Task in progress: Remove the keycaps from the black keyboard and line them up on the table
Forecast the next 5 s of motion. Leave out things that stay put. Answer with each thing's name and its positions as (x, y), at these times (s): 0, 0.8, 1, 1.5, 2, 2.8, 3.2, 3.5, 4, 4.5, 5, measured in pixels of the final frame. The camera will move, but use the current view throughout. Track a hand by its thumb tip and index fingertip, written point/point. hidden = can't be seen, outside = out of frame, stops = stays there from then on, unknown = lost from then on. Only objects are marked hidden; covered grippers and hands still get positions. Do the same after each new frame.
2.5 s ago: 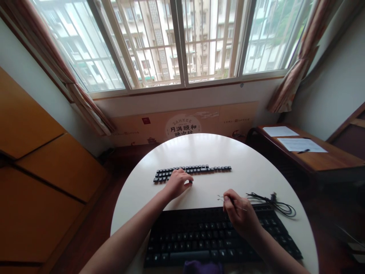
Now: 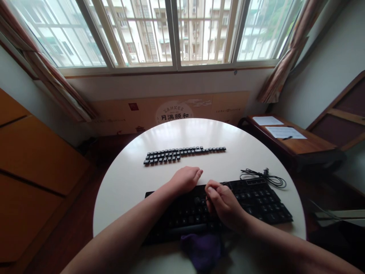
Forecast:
wire keycap puller: (210, 196) (224, 178) (234, 171) (230, 173) (228, 175) (225, 178) (215, 192) (213, 195) (214, 198) (221, 178) (227, 178)
black keycap: hidden (209, 178) (191, 162) (183, 157) stops
black keycap: hidden hidden hidden hidden hidden hidden hidden hidden hidden (207, 182) (202, 175)
left hand: (202, 171)/(197, 180) (209, 183)/(212, 179) (193, 166)/(195, 162) (183, 160)/(185, 158) (183, 159)/(184, 158) (184, 155)/(182, 152) (200, 184)/(191, 188) (203, 183)/(193, 189) (204, 181)/(193, 188) (208, 188)/(211, 180) (203, 179)/(206, 173)
right hand: (207, 186)/(210, 200) (220, 173)/(219, 181) (231, 166)/(228, 174) (225, 169)/(222, 176) (223, 171)/(220, 177) (220, 174)/(220, 182) (208, 185)/(211, 195) (207, 189)/(210, 200) (210, 188)/(212, 198) (218, 175)/(217, 184) (222, 174)/(221, 182)

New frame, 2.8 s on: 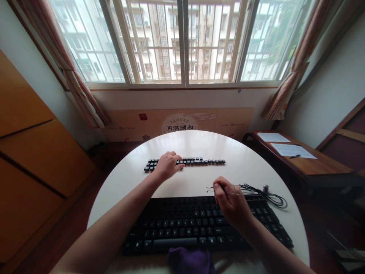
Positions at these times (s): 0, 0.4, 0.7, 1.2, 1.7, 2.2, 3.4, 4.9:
wire keycap puller: (220, 190) (209, 204) (206, 207) (207, 210) (216, 189) (221, 190) (219, 195) (211, 213)
black keycap: hidden hidden hidden hidden (203, 192) (198, 185) (185, 166) (185, 167)
left hand: (183, 165)/(182, 161) (196, 195)/(187, 198) (200, 194)/(189, 199) (200, 193)/(189, 199) (203, 199)/(206, 191) (199, 190)/(203, 184) (185, 168)/(186, 166) (199, 200)/(191, 203)
right hand: (214, 185)/(214, 193) (203, 196)/(205, 207) (201, 199)/(203, 211) (204, 199)/(206, 210) (213, 186)/(212, 195) (216, 185)/(215, 194) (214, 191)/(215, 200) (208, 205)/(211, 219)

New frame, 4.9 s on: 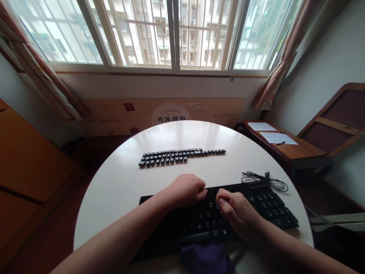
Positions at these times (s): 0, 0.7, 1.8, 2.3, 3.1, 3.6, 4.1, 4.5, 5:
wire keycap puller: (222, 205) (234, 193) (226, 180) hidden hidden (228, 175) (232, 197) (226, 202) (235, 198)
black keycap: hidden (213, 190) (207, 177) (204, 172) (188, 159) stops
left hand: (206, 193)/(197, 197) (211, 193)/(210, 185) (207, 182)/(205, 180) (197, 186)/(194, 176) (194, 187)/(185, 194) (195, 187)/(186, 194) (196, 186)/(186, 192) (196, 186)/(186, 192) (201, 183)/(192, 190)
right hand: (219, 198)/(223, 212) (232, 185)/(232, 198) (213, 179)/(208, 176) (206, 174)/(203, 174) (191, 161)/(188, 161) (228, 157)/(213, 173) (225, 182)/(229, 197) (218, 191)/(224, 206) (233, 184)/(233, 199)

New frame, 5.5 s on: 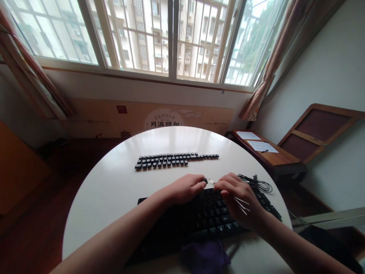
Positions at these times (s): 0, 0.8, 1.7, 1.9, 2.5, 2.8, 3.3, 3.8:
wire keycap puller: (224, 192) hidden hidden hidden (227, 161) (241, 189) (230, 194) (235, 194)
black keycap: (205, 181) (197, 165) (190, 163) stops
left hand: (206, 184)/(201, 191) (193, 177)/(191, 174) (192, 179)/(192, 175) (192, 179)/(192, 173) (192, 180)/(192, 172) (194, 177)/(191, 180) (203, 188)/(193, 193) (203, 187)/(193, 193)
right hand: (222, 191)/(216, 194) (199, 167)/(197, 165) (191, 165)/(189, 162) (191, 164)/(189, 162) (230, 149)/(217, 159) (236, 178)/(236, 190) (222, 184)/(228, 197) (232, 180)/(234, 195)

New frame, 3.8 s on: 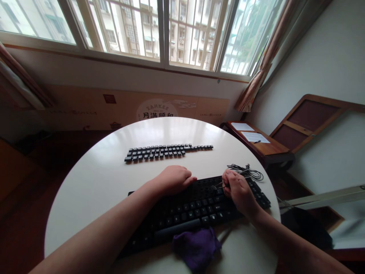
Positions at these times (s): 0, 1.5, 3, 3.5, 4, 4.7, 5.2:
wire keycap puller: (227, 184) hidden (229, 182) (230, 185) (217, 178) hidden hidden
black keycap: (214, 189) (189, 155) (187, 152) stops
black keycap: hidden hidden hidden hidden (202, 174) (193, 168) (195, 159)
left hand: (196, 179)/(185, 185) (191, 177)/(182, 182) (194, 187)/(185, 184) (195, 187)/(185, 183) (200, 179)/(196, 179) (193, 169)/(190, 175) (190, 174)/(186, 176)
right hand: (224, 171)/(226, 185) (189, 157)/(187, 155) (222, 170)/(227, 182) (226, 174)/(230, 188) (213, 177)/(216, 187) (198, 173)/(193, 169) (196, 160)/(194, 159)

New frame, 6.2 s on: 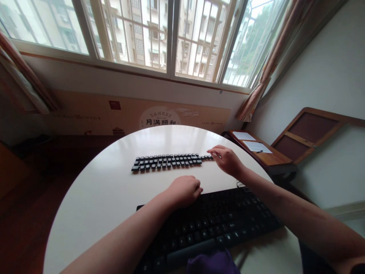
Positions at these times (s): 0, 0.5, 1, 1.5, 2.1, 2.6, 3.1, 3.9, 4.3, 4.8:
wire keycap puller: (220, 158) (259, 192) (250, 194) (255, 198) (238, 191) (233, 189) hidden hidden hidden hidden
black keycap: hidden hidden hidden hidden (213, 183) (206, 178) (207, 178) (198, 167) (200, 170) (201, 173)
left hand: (202, 190)/(195, 195) (203, 187)/(195, 192) (202, 188)/(195, 193) (202, 187)/(195, 192) (216, 190)/(209, 190) (212, 183)/(208, 190) (210, 184)/(212, 184) (208, 193)/(200, 199) stops
right hand: (210, 152)/(206, 154) (252, 179)/(255, 193) (245, 181)/(250, 196) (251, 184)/(255, 199) (236, 190)/(235, 201) (224, 186)/(213, 183) (209, 180)/(207, 177) (205, 162)/(201, 161) (202, 168)/(200, 170) (201, 163)/(198, 162)

